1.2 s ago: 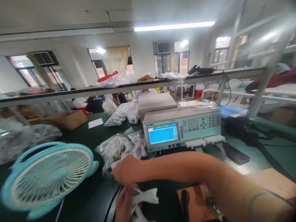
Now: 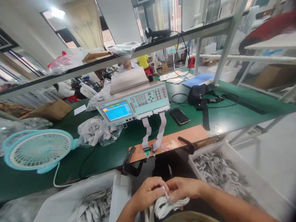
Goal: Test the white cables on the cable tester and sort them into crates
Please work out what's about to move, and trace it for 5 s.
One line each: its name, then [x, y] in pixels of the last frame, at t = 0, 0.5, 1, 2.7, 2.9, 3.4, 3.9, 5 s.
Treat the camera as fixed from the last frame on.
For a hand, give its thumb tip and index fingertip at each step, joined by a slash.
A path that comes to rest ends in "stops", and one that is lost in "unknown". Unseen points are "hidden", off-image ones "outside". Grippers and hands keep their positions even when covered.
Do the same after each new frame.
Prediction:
coiled white cable: [170, 204] [158, 190] [160, 169] [155, 165] [155, 165] [176, 179] hidden hidden
coiled white cable: [149, 215] [152, 201] [149, 191] hidden hidden [162, 196] [164, 188] [162, 194]
left hand: [165, 189]/[168, 194] [159, 173]/[160, 179] [154, 168]/[155, 164] unknown
right hand: [171, 200]/[167, 199] [163, 185]/[159, 184] [155, 158]/[158, 163] [153, 157]/[154, 161] [153, 156]/[154, 161] [170, 164]/[175, 169] [166, 197]/[167, 195] [165, 193]/[166, 197]

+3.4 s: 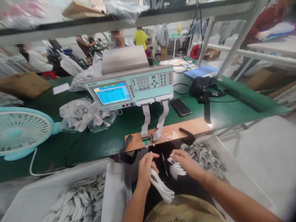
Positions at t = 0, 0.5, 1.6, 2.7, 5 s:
coiled white cable: [161, 186] [165, 178] [162, 184] [155, 160] [154, 158]
left hand: [152, 153]/[157, 158] [160, 158]/[163, 163] [162, 169]/[162, 175] [152, 153]/[154, 153] [80, 193]/[82, 197]
right hand: [172, 155]/[175, 160] [167, 187]/[166, 185] [165, 183]/[166, 187] [154, 150]/[156, 154] [150, 150]/[152, 149]

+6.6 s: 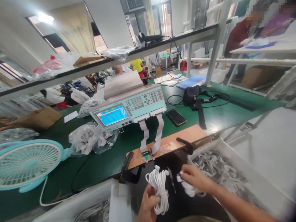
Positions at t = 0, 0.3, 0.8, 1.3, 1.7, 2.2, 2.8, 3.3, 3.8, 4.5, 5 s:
coiled white cable: [162, 192] [175, 190] [173, 191] [164, 190] [157, 176] [155, 175] [155, 172] [154, 172] [155, 173] [156, 174] [154, 170]
coiled white cable: [153, 179] [163, 182] [163, 196] [148, 177] [139, 176] [138, 175] [137, 171] [137, 168] [138, 168] [138, 171] [139, 167]
left hand: [159, 198]/[160, 183] [172, 196]/[170, 184] [175, 201]/[173, 194] [160, 176]/[159, 178] [151, 171]/[150, 171] [149, 171]/[149, 174] [148, 167]/[148, 171] [148, 164]/[146, 170] [148, 165]/[146, 169] [147, 163]/[148, 166] [147, 161]/[146, 160]
right hand: [181, 174]/[184, 177] [184, 179]/[182, 182] [177, 186]/[177, 190] [162, 180]/[165, 185] [154, 163]/[156, 169] [152, 162]/[157, 168] [151, 160]/[154, 166] stops

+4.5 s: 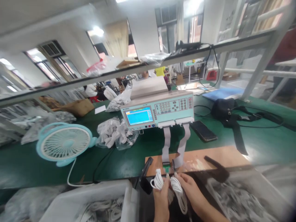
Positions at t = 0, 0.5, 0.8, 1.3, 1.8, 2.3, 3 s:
coiled white cable: [179, 193] [176, 186] [179, 195] hidden hidden hidden hidden
coiled white cable: [158, 181] [158, 177] [160, 180] [187, 202] [182, 198] [181, 196] [179, 188]
left hand: [169, 176]/[169, 179] [169, 173]/[166, 170] [171, 177]/[170, 173] [183, 194]/[186, 193] [174, 194]/[177, 190] [176, 191]/[175, 184] [169, 179]/[173, 184]
right hand: [175, 174]/[175, 181] [175, 175]/[174, 180] [176, 181]/[179, 188] [201, 200]/[199, 202] [186, 188]/[185, 192] [178, 179]/[179, 185] [175, 175]/[175, 183]

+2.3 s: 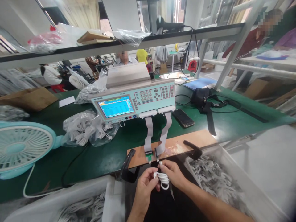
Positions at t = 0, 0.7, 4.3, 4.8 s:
coiled white cable: [163, 180] [160, 174] [158, 171] hidden
left hand: [158, 177]/[157, 171] [152, 167]/[155, 171] unknown

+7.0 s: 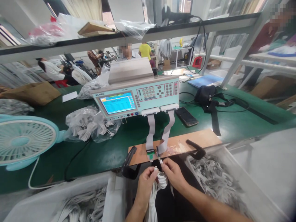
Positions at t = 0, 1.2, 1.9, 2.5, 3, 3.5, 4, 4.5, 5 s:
coiled white cable: [162, 179] [158, 177] [158, 175] [161, 181] hidden hidden hidden hidden hidden
coiled white cable: [152, 205] [152, 200] hidden hidden [171, 202] [165, 183] [161, 174] stops
left hand: [158, 170]/[159, 173] [153, 164]/[155, 170] [154, 162]/[156, 167] [157, 166]/[161, 169] [162, 172]/[163, 175] [162, 175]/[161, 172] [154, 168]/[155, 173] [154, 166]/[157, 168] [152, 165]/[156, 169]
right hand: [163, 163]/[165, 170] [159, 162]/[163, 169] [158, 162]/[158, 167] [159, 167]/[163, 173] [184, 189]/[179, 191] [168, 175]/[167, 178] [161, 163]/[163, 168] [159, 161]/[161, 167] [158, 162]/[159, 168]

